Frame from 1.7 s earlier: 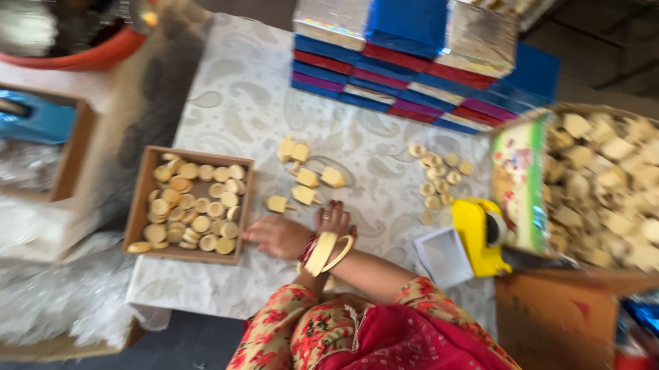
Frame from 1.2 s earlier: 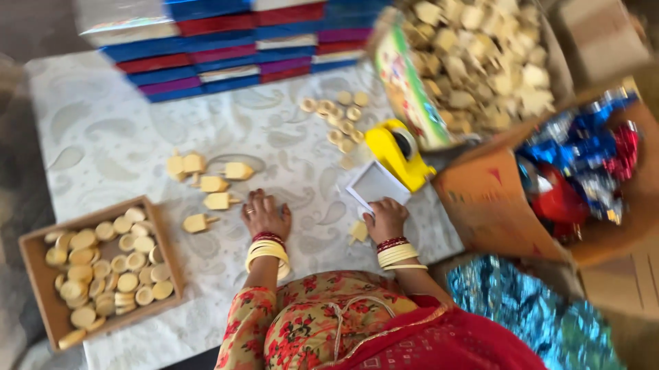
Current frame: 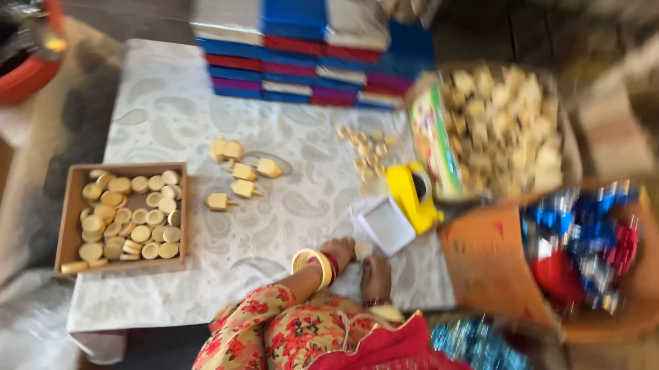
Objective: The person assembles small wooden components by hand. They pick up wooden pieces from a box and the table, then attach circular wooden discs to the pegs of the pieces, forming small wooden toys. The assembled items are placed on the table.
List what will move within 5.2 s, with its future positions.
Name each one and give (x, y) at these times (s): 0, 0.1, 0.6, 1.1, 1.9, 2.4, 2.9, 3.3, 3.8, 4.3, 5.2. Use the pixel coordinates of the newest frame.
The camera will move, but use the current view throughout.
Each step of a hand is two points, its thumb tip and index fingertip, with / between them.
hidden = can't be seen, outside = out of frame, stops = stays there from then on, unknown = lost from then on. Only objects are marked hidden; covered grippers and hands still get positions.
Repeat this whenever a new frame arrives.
small white cloth: (366, 261) (365, 262) (284, 206) (291, 197) (299, 209) (317, 195) (328, 209) (313, 224) (309, 212) (313, 219) (311, 223)
wooden spinning top: (361, 249) (362, 238) hidden hidden (292, 235) (310, 218) (305, 229) (306, 244) (298, 224) (314, 228) (323, 227)
left hand: (350, 256)/(349, 245) (348, 247)/(349, 240) (316, 220)/(323, 216) (297, 210)/(308, 210) (290, 210)/(289, 213) (317, 230)/(302, 204) (305, 219)/(299, 203) (306, 220)/(309, 223) (283, 210)/(293, 215) (289, 214)/(301, 221) (295, 238)/(299, 219)
right hand: (367, 268)/(365, 261) (368, 263)/(365, 257) (292, 205)/(286, 199) (292, 212)/(291, 205) (306, 200)/(293, 213) (324, 204)/(311, 207) (346, 204)/(337, 197) (321, 221)/(310, 215) (309, 223)/(310, 218) (324, 220)/(322, 215) (325, 228)/(322, 215)

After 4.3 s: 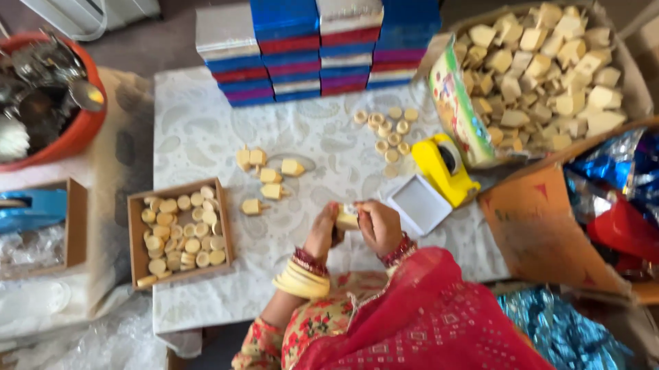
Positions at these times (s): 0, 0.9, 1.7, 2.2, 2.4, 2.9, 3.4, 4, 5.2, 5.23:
small white cloth: (351, 209) (348, 213) (369, 203) (359, 206) (361, 206) (361, 214) (376, 240) (327, 220) (334, 197) (331, 201)
left hand: (329, 207)/(343, 212) (339, 229)/(341, 210) (357, 225)/(349, 199) (346, 226)/(343, 211) (351, 233)/(349, 209) (358, 238)/(351, 211) (353, 228)/(347, 204) (339, 223)/(350, 216) (336, 225)/(342, 229) (336, 226)/(342, 229)
right hand: (362, 208)/(359, 203) (364, 216)/(358, 204) (373, 208)/(367, 204) (368, 208)/(360, 204) (368, 207)/(359, 204) (364, 215)/(356, 213) (375, 207)/(364, 209) (329, 215)/(330, 212) (330, 225)/(327, 216) (331, 222)/(330, 214)

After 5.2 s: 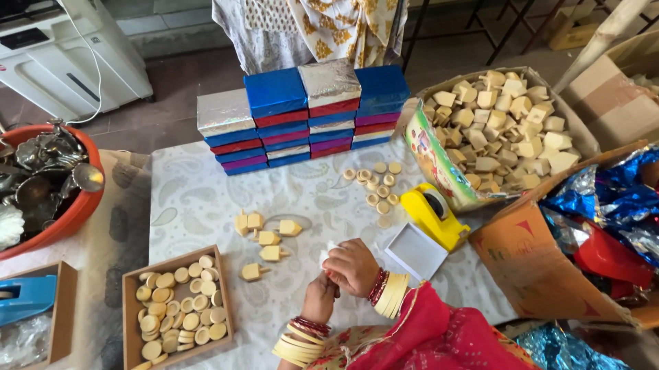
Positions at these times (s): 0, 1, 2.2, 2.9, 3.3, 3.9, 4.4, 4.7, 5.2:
small white cloth: (326, 253) (351, 266) (355, 267) (346, 261) (337, 276) (336, 265) (339, 281) (356, 271) (356, 273)
left hand: (332, 279)/(339, 281) (335, 275)/(330, 272) (340, 265)/(339, 272) (336, 264)/(341, 274) (344, 261)/(353, 262) (338, 277)/(338, 275) (343, 280)/(346, 271) (337, 273)/(336, 279) (339, 271)/(339, 280)
right hand: (328, 274)/(326, 266) (339, 252)/(334, 266) (346, 259)/(345, 273) (348, 252)/(342, 259) (338, 269)/(336, 260) (341, 261)/(340, 274) (343, 282)/(340, 271) (352, 258)/(344, 273) (357, 265)/(348, 278)

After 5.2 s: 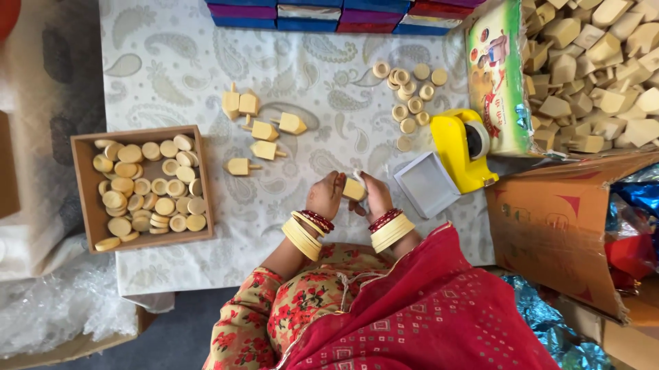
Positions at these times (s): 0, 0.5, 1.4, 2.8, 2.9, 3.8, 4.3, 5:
small white cloth: (359, 180) (355, 207) (360, 200) (366, 174) (338, 180) (327, 189) (338, 192) (361, 178)
wooden spinning top: (353, 189) (345, 84) (338, 74) stops
wooden spinning top: (292, 123) (292, 123) (316, 124) (342, 190) (337, 194) hidden hidden (329, 201)
left hand: (342, 175)/(339, 182) (337, 80)/(330, 85) (297, 118)/(300, 108) (324, 185)/(325, 181) (319, 188)/(323, 179) (321, 193)/(322, 181) (323, 193)/(323, 188) (328, 182)/(325, 181)
right hand: (363, 172)/(349, 183) (358, 205)/(358, 202) (364, 196)/(365, 195) (370, 179)/(368, 169) (346, 184)/(342, 180) (342, 196)/(333, 192) (350, 196)/(341, 191) (362, 184)/(361, 170)

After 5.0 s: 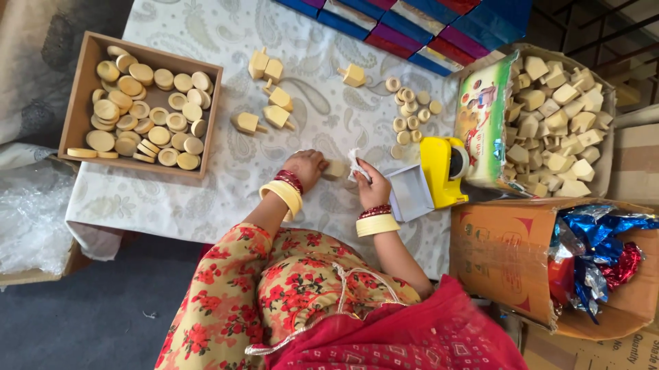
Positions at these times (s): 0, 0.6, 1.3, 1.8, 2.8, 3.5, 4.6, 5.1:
small white cloth: (356, 165) (357, 173) (369, 186) (339, 193) (358, 186) (357, 182) (364, 194) (338, 185)
wooden spinning top: (334, 169) (346, 177) (354, 182) (331, 185) (384, 63) (377, 63) (364, 64) (364, 64)
wooden spinning top: (274, 70) (274, 70) (274, 70) (274, 70) (274, 70) (274, 70) (323, 162) hidden
wooden spinning top: (258, 64) (258, 64) (258, 64) (258, 64) (258, 64) (258, 64) (317, 138) (308, 132)
left hand: (325, 163)/(321, 162) (342, 190)/(344, 161) (351, 178)/(353, 175) (331, 196)/(329, 175) (365, 78)/(373, 56) (359, 79)/(370, 56) (320, 165)/(326, 153) (331, 194)/(333, 170)
right hand: (355, 172)/(359, 159) (358, 175)/(359, 167) (363, 183)/(364, 183) (333, 193)/(336, 191) (358, 192)/(360, 186) (358, 188)/(361, 182) (370, 186)/(367, 187) (349, 190)/(348, 173)

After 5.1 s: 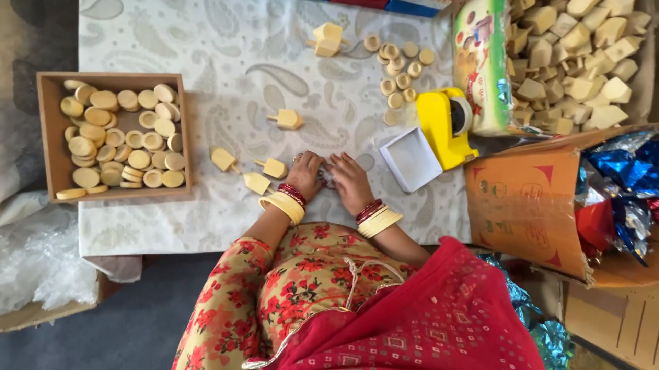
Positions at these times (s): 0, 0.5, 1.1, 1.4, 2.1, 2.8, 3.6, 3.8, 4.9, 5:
small white cloth: (327, 174) (335, 160) (365, 156) (332, 148) (349, 150) (331, 141) (314, 146) (320, 151) (321, 156) (329, 154)
wooden spinning top: hidden hidden (338, 152) (337, 152) (335, 153) (327, 155) hidden hidden hidden (321, 158)
left hand: (325, 182)/(322, 158) (318, 169)/(322, 161) (316, 156)/(327, 129) (320, 147)/(327, 143) (318, 158)/(320, 153) (314, 161)/(315, 160) (309, 165)/(310, 154) (307, 162)/(309, 151) (306, 165)/(310, 156) (307, 163)/(310, 158)
right hand: (340, 176)/(335, 160) (342, 165)/(337, 149) (371, 153)/(371, 145) (336, 166)/(331, 149) (362, 158)/(351, 143) (343, 156)/(335, 139) (330, 164)/(319, 141) (328, 163)/(325, 143) (326, 165)/(330, 142) (331, 166)/(337, 150)

